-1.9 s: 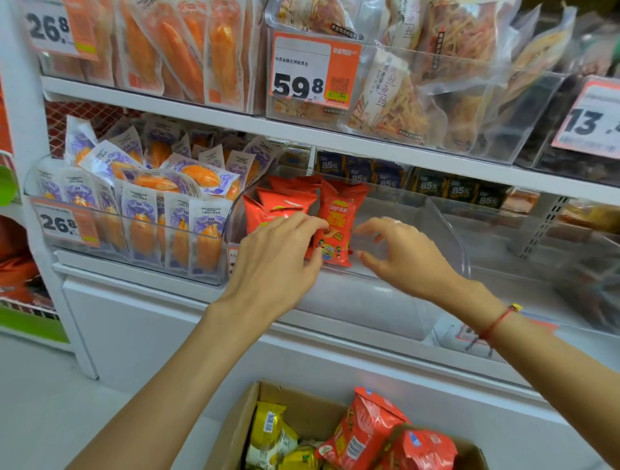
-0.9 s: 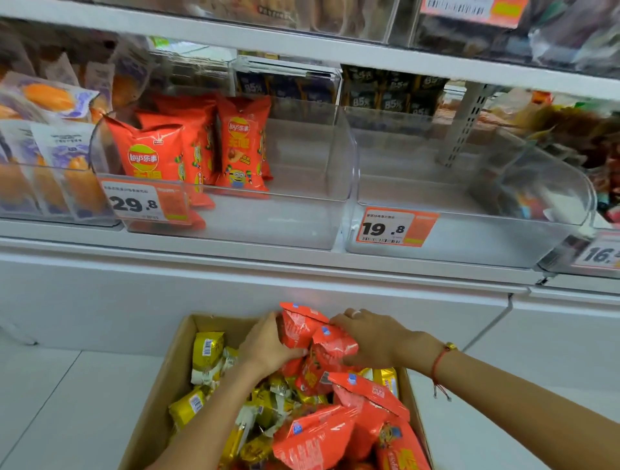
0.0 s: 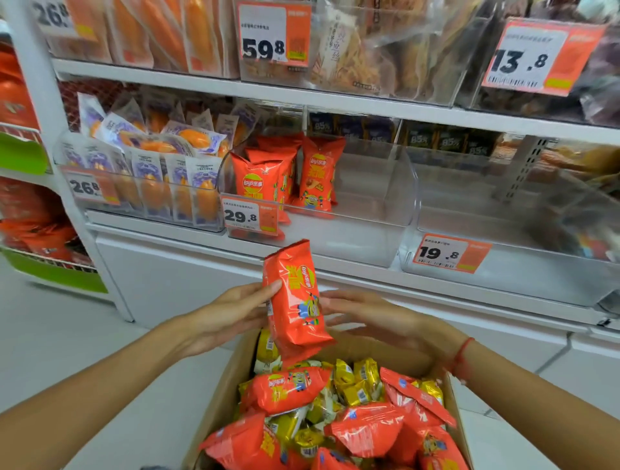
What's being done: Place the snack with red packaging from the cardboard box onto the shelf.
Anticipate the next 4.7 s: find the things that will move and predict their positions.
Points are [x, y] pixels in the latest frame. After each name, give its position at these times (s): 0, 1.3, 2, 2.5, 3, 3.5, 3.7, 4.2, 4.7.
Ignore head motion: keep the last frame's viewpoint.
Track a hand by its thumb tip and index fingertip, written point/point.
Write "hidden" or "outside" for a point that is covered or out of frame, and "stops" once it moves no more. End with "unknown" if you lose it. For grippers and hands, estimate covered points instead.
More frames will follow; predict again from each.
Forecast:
red Lay's snack bag: [296, 302] [346, 256] [353, 309] [354, 270] [335, 155] [306, 187] [313, 193] [313, 192] [325, 195]
red Lay's snack bag: [286, 389] [286, 389] [305, 413] [270, 337] [214, 149] [218, 151] [223, 158] [242, 166] [314, 152]
left hand: [284, 285]/[293, 291] [285, 345]/[293, 322] [314, 410]/[297, 390] [272, 353]/[271, 324] [229, 175]/[226, 168] [237, 179]/[233, 161] [238, 180]/[237, 168] [254, 184]/[249, 171] [322, 176]/[308, 140]
right hand: [320, 306]/[312, 305] [348, 274]/[353, 259] [353, 322]/[362, 294] [358, 284]/[364, 242] [332, 167]/[353, 138] [306, 188]/[321, 179] [310, 189]/[327, 184] [314, 187]/[329, 179] [319, 176]/[326, 143]

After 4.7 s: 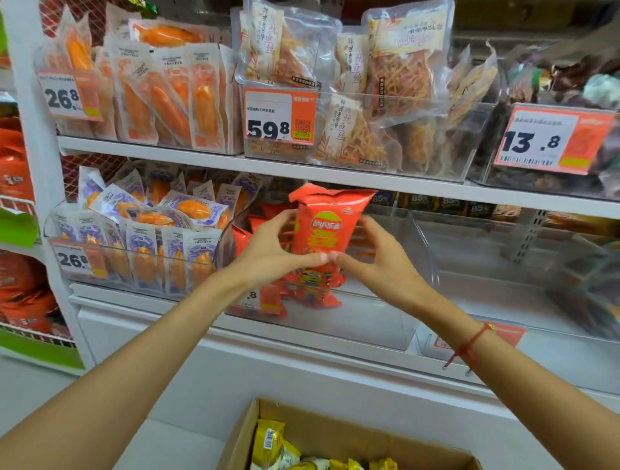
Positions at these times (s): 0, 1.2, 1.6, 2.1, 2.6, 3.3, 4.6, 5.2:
red Lay's snack bag: [323, 235] [320, 281] [323, 274] [304, 284] [317, 284] [310, 276] stops
left hand: [330, 256]/[314, 216] [324, 274]/[328, 244] [351, 269]/[336, 235] [325, 244]/[321, 229] [350, 264]/[335, 226] [323, 265]/[312, 237] [305, 404]/[311, 382] outside
right hand: [327, 256]/[334, 219] [420, 285]/[404, 257] [395, 271]/[397, 271] [386, 266]/[396, 281] [386, 266]/[394, 280] [336, 237]/[338, 230] [381, 428]/[368, 412] outside

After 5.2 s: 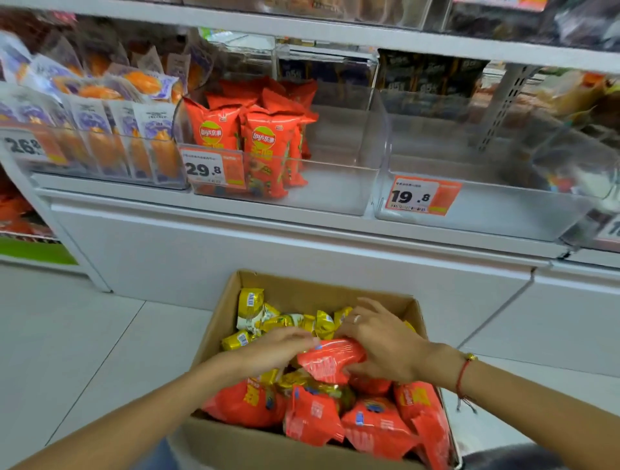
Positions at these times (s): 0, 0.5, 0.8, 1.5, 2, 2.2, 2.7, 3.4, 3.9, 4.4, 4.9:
red Lay's snack bag: [329, 360] [304, 273] [314, 244] [331, 110] [325, 130] [327, 129] stops
red Lay's snack bag: [371, 382] [371, 382] [371, 382] [371, 382] [371, 382] [371, 382] [371, 382] [371, 382] [335, 301] [340, 332] [344, 330]
red Lay's snack bag: [244, 402] [244, 402] [244, 402] [244, 402] [244, 402] [244, 402] [244, 402] [244, 402] [259, 323] [257, 343] [264, 333]
left hand: [321, 337]/[319, 334] [304, 273]/[302, 273] [313, 244]/[311, 230] [281, 144]/[285, 116] [274, 138]/[281, 113] [275, 140]/[281, 113] [277, 142]/[283, 107] [268, 347]/[261, 339] [252, 339]/[259, 298] [255, 344]/[264, 330] [289, 327]/[267, 323]
right hand: [338, 368]/[331, 330] [319, 322]/[316, 288] [335, 229]/[349, 185] [340, 133]/[349, 89] [324, 118]/[321, 86] [326, 112]/[330, 86] [333, 127]/[334, 106] [364, 352]/[350, 305] [352, 316]/[347, 282] [352, 317]/[348, 323] [327, 323]/[345, 308]

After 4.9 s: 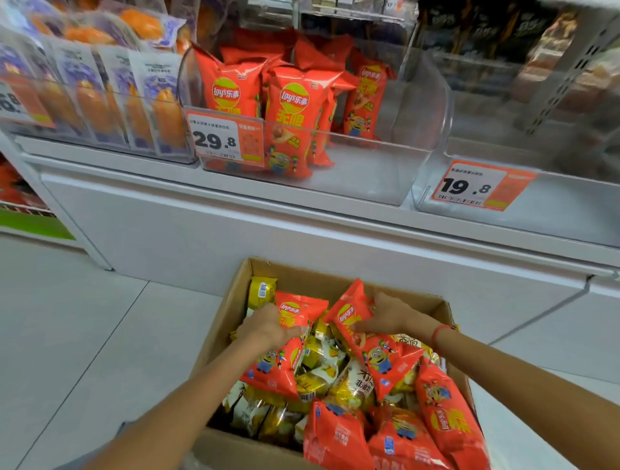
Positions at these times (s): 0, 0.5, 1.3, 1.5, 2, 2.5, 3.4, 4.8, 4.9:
red Lay's snack bag: [373, 339] [426, 188] [359, 100] [359, 91] [366, 105] [362, 95] [355, 57] stops
red Lay's snack bag: [284, 344] [297, 152] [235, 58] [239, 55] [257, 70] [250, 64] [316, 42] [361, 115] [360, 116]
left hand: [305, 326]/[280, 319] [333, 153]/[262, 105] [268, 56]/[200, 23] [268, 53]/[206, 20] [285, 61]/[224, 24] [268, 51]/[220, 20] [358, 52]/outside [322, 102]/[334, 46] [321, 103]/[333, 47]
right hand: [348, 324]/[367, 307] [407, 209]/[435, 151] [339, 99]/[403, 78] [349, 91]/[398, 39] [373, 99]/[379, 64] [365, 95]/[365, 47] [412, 126]/[424, 69] [367, 105]/[370, 52] [367, 107]/[365, 59]

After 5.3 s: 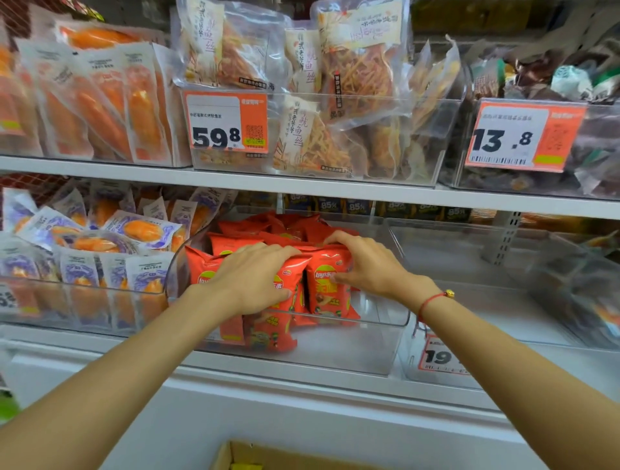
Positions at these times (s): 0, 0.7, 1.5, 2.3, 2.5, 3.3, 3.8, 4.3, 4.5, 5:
red Lay's snack bag: [330, 283] [343, 282] stops
red Lay's snack bag: hidden hidden outside outside outside [281, 446] [346, 267] [339, 289] [339, 301] [326, 311]
red Lay's snack bag: hidden hidden outside outside outside outside [453, 295] [442, 301] [443, 308] [467, 310]
left hand: [297, 286]/[305, 240] [279, 358]/[290, 333] outside outside outside outside/[264, 414] [356, 295]/[329, 232] [346, 318]/[330, 240] [361, 308]/[367, 256] [373, 289]/[352, 252]
right hand: [327, 278]/[322, 243] [371, 364]/[358, 331] outside outside outside outside/[373, 385] [442, 289]/[490, 235] [432, 295]/[469, 243] [435, 306]/[471, 254] [444, 282]/[479, 248]

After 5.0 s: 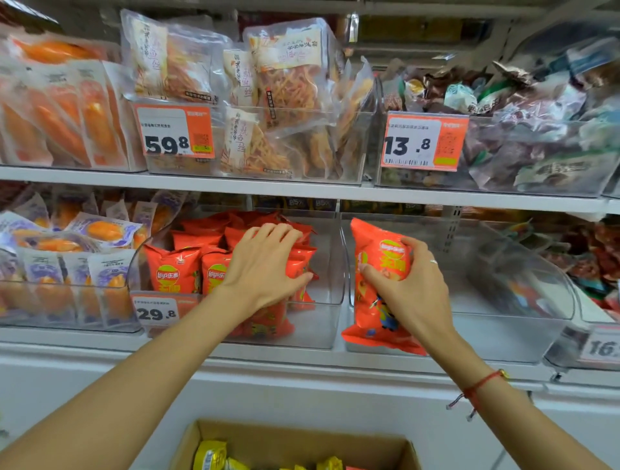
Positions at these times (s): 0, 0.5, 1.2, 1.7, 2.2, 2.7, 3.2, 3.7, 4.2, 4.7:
red Lay's snack bag: [274, 296] [260, 294] [260, 310] [270, 294] stops
red Lay's snack bag: [383, 287] [377, 284] [309, 233] [327, 239] [339, 238] [310, 286] [312, 288] [319, 287] stops
left hand: [312, 274]/[297, 243] [293, 260]/[291, 240] [317, 250]/[312, 183] [279, 274]/[279, 238] [277, 242]/[283, 225] [283, 242]/[278, 247] [283, 276]/[281, 239] [264, 365]/[272, 336] outside outside
right hand: [364, 265]/[395, 236] [355, 265]/[384, 229] [316, 263]/[319, 210] [327, 267]/[339, 220] [340, 266]/[353, 218] [315, 304]/[325, 238] [315, 299]/[304, 288] [359, 397]/[347, 366] outside outside

